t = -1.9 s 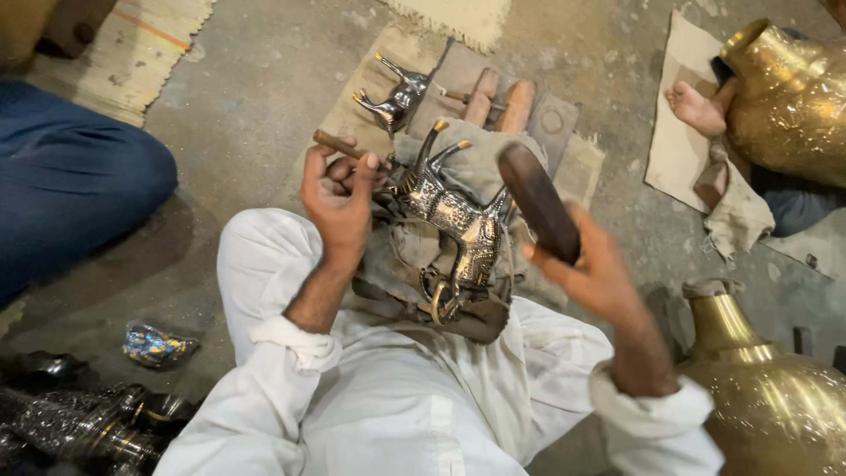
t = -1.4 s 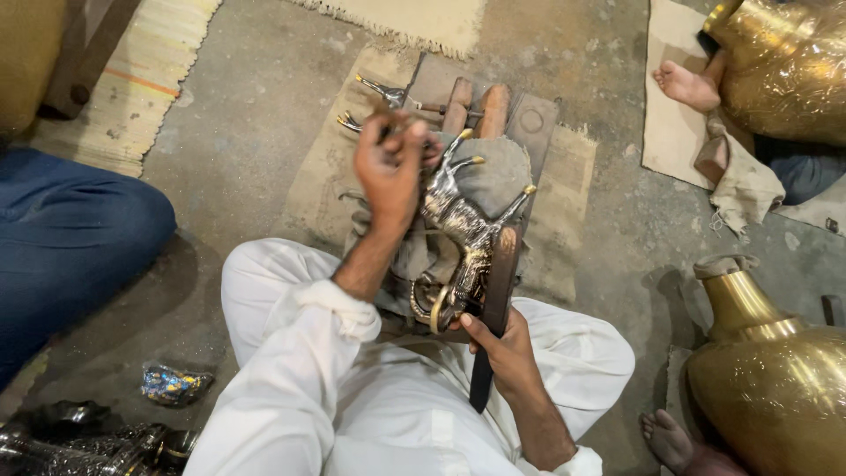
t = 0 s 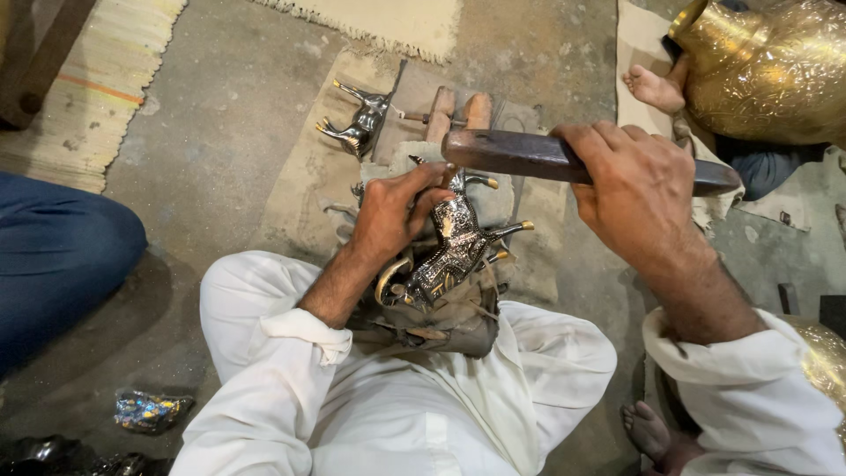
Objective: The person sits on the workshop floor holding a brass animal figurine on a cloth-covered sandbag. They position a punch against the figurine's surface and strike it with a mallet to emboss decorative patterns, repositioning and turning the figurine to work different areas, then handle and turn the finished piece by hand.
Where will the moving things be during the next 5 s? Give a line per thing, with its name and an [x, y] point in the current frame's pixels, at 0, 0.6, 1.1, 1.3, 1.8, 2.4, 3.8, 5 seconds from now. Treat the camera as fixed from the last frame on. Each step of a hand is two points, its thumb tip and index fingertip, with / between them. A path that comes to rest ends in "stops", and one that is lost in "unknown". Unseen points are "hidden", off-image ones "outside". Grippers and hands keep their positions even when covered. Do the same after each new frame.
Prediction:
engraved brass ram figurine: [455, 235] [455, 235] [455, 235] [455, 235] [455, 235] [455, 235] [517, 262] [457, 222]
dark wooden mallet stick: [582, 160] [583, 146] [578, 131] [581, 130] [596, 119] [609, 246] hidden [460, 379]
small brown metal punch: [444, 175] [437, 175] [428, 175] [420, 182] [421, 180] [342, 235] [439, 393] [405, 323]
left hand: [449, 191]/[444, 169] [439, 193]/[432, 174] [433, 194]/[427, 171] [429, 192]/[423, 173] [429, 195]/[421, 172] [356, 242]/[360, 238] [480, 417]/[463, 350] [405, 325]/[416, 288]
right hand: [583, 169]/[566, 132] [577, 150]/[567, 121] [566, 127]/[550, 104] [556, 126]/[540, 112] [551, 111]/[541, 108] [581, 262]/[591, 250] [497, 251]/[533, 192] [461, 287]/[464, 296]

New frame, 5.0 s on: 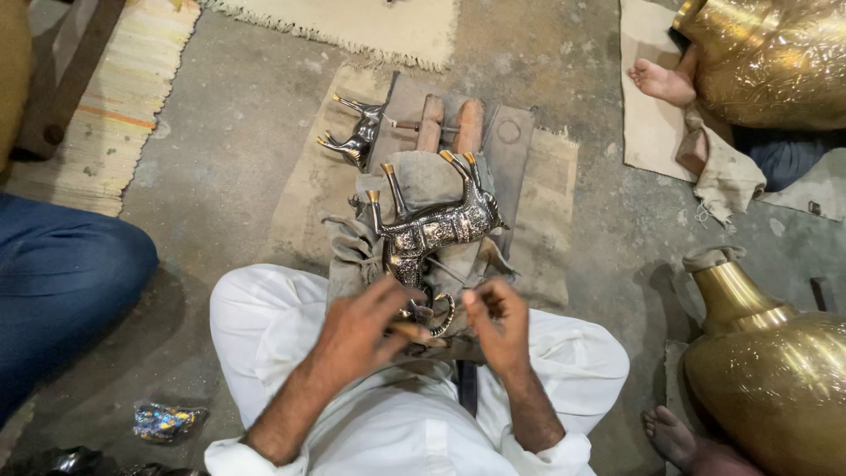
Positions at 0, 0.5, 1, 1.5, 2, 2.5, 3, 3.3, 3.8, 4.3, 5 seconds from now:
dark wooden mallet stick: [467, 383] [467, 383] [475, 389] [561, 295] [559, 255] [559, 247] [555, 247] [559, 245] [551, 246] [544, 247] [546, 252]
small brown metal punch: [407, 331] [332, 250] [416, 225] [438, 230] [438, 233] [443, 232] [443, 233] [440, 233] [434, 235] [431, 237] [421, 239]
left hand: [408, 333]/[417, 295] [355, 251]/[356, 239] [429, 244]/[426, 216] [434, 250]/[438, 221] [423, 247]/[434, 227] [422, 248]/[437, 223] [423, 250]/[440, 223] [424, 249]/[441, 222] [417, 253]/[436, 224] [406, 252]/[432, 223] [396, 252]/[422, 224]
right hand: [464, 293]/[469, 302] [509, 307]/[496, 327] [474, 344]/[479, 327] [542, 301]/[544, 281] [556, 258]/[555, 227] [554, 252]/[564, 232] [558, 254]/[566, 233] [559, 249]/[568, 232] [556, 252]/[564, 233] [554, 253]/[562, 232] [561, 256]/[553, 233]

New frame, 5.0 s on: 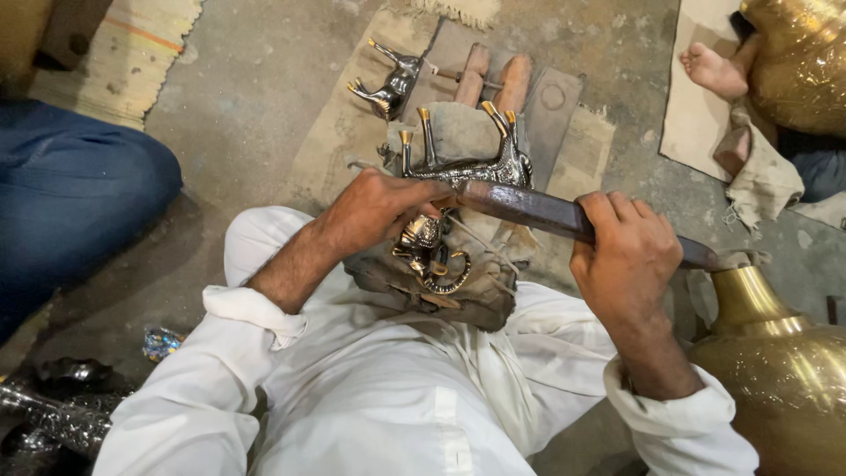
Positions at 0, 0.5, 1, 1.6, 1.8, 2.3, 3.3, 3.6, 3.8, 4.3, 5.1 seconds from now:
dark wooden mallet stick: [582, 222] [555, 211] [601, 189] [576, 204] [585, 215] [585, 217] [582, 202] [585, 193] [590, 194] [591, 195] [550, 177]
small brown metal punch: [444, 200] [418, 164] [468, 179] [467, 183] [467, 184] [461, 187] [442, 188] [442, 186] [433, 186] [427, 194] [413, 157]
left hand: [417, 211]/[448, 184] [431, 191]/[428, 162] [458, 197]/[460, 175] [443, 202]/[464, 174] [440, 197]/[461, 174] [429, 197]/[461, 172] [422, 200]/[445, 173] [422, 202]/[444, 176] [421, 201]/[440, 174] [410, 202]/[434, 180] [438, 168]/[418, 146]
right hand: [587, 234]/[583, 209] [545, 244]/[563, 228] [568, 223]/[596, 191] [581, 223]/[598, 191] [581, 228]/[589, 192] [581, 231]/[587, 196] [581, 215]/[579, 180] [584, 207]/[584, 175] [584, 209]/[577, 174] [584, 202]/[579, 167] [539, 196]/[550, 161]

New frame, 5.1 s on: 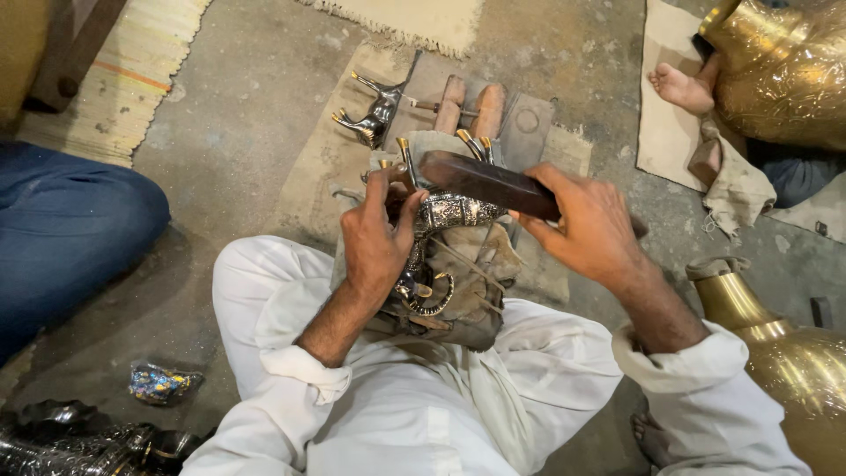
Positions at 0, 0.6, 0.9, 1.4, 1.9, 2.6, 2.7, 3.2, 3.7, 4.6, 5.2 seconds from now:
dark wooden mallet stick: [529, 196] [528, 130] [525, 121] [539, 136] [542, 144] [546, 137] [575, 162] [552, 167] [559, 167] [541, 178] [582, 163]
small brown metal punch: [397, 182] [396, 179] [397, 181] [397, 182] [401, 185] [405, 198] [403, 199] [412, 201] [418, 205] [429, 167] [453, 171]
left hand: [421, 192]/[401, 172] [417, 191]/[396, 173] [419, 193]/[400, 177] [418, 195]/[398, 175] [419, 199]/[399, 181] [418, 207]/[402, 186] [415, 208]/[399, 187] [420, 213]/[405, 191] [426, 218]/[411, 198] [436, 185]/[428, 150] [447, 193]/[449, 163]
right hand: [520, 214]/[528, 181] [536, 150]/[518, 119] [537, 144]/[525, 113] [545, 152]/[524, 118] [544, 157]/[534, 128] [554, 147]/[559, 128] [555, 157]/[540, 148] [561, 168]/[560, 149] [561, 185]/[557, 166] [533, 199]/[540, 172] [583, 186]/[585, 147]

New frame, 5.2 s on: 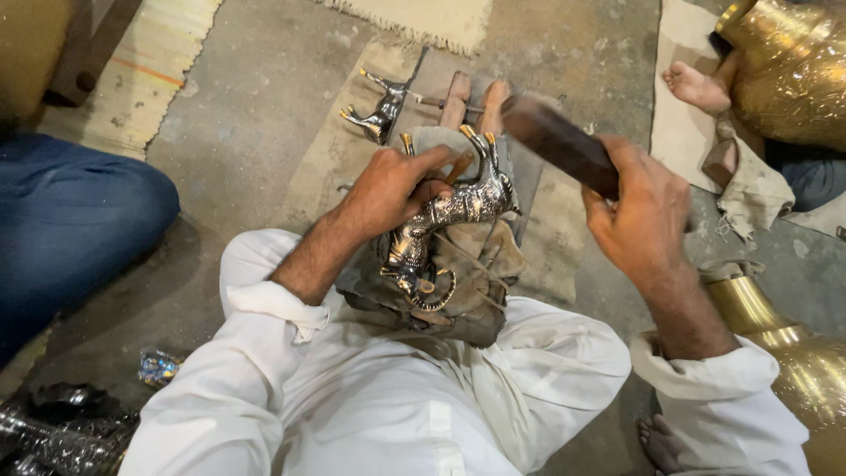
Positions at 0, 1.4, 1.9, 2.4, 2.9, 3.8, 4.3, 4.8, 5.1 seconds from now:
dark wooden mallet stick: [588, 161] [584, 176] [584, 189] [585, 206] [574, 225] [619, 191] [604, 204] [606, 193] [599, 207]
small brown metal punch: [457, 168] [454, 178] [454, 191] [453, 202] [437, 191] [499, 161] [500, 167] stops
left hand: [451, 190]/[454, 160] [451, 201]/[449, 177] [450, 212]/[450, 190] [446, 219]/[453, 197] [443, 207]/[439, 183] [486, 187]/[499, 153] [485, 192]/[489, 160] [487, 195]/[486, 164] [488, 196]/[486, 167]
right hand: [589, 185]/[592, 145] [588, 194]/[598, 166] [584, 205]/[595, 178] [589, 220]/[592, 192] [576, 239]/[580, 213] [576, 211]/[596, 189] [591, 210]/[608, 181] [593, 216]/[617, 192] [595, 213]/[616, 191]

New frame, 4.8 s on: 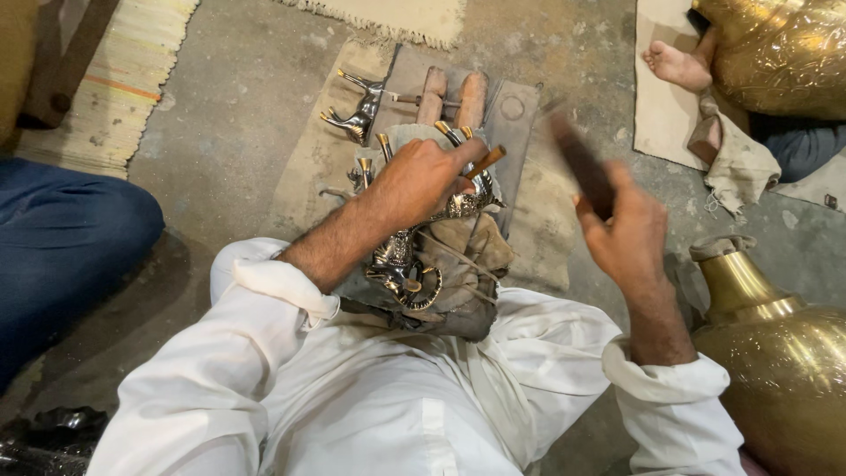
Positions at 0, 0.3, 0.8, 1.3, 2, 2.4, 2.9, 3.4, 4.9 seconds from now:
engraved brass ram figurine: [447, 209] [447, 209] [447, 209] [447, 209] [447, 209] [447, 209] [428, 207] [432, 199] [447, 156]
dark wooden mallet stick: [591, 178] [585, 193] [591, 189] [608, 176] [590, 220] [585, 232] [431, 278] [502, 264] [599, 214]
small brown metal punch: [484, 163] [485, 166] [482, 168] [477, 172] [476, 196] [482, 207] [403, 143] [391, 149] [478, 183]
left hand: [472, 189]/[469, 158] [473, 189]/[469, 161] [468, 189]/[470, 165] [460, 196]/[473, 172] [457, 212]/[474, 189] [447, 222]/[471, 203] [420, 162]/[405, 140] [412, 171]/[400, 147] [468, 197]/[470, 176]
right hand: [580, 202]/[602, 177] [582, 199]/[601, 176] [588, 203]/[609, 182] [587, 207]/[606, 188] [591, 228]/[598, 205] [590, 236]/[598, 213] [409, 307]/[414, 298] [463, 280]/[471, 282] [593, 220]/[602, 189]

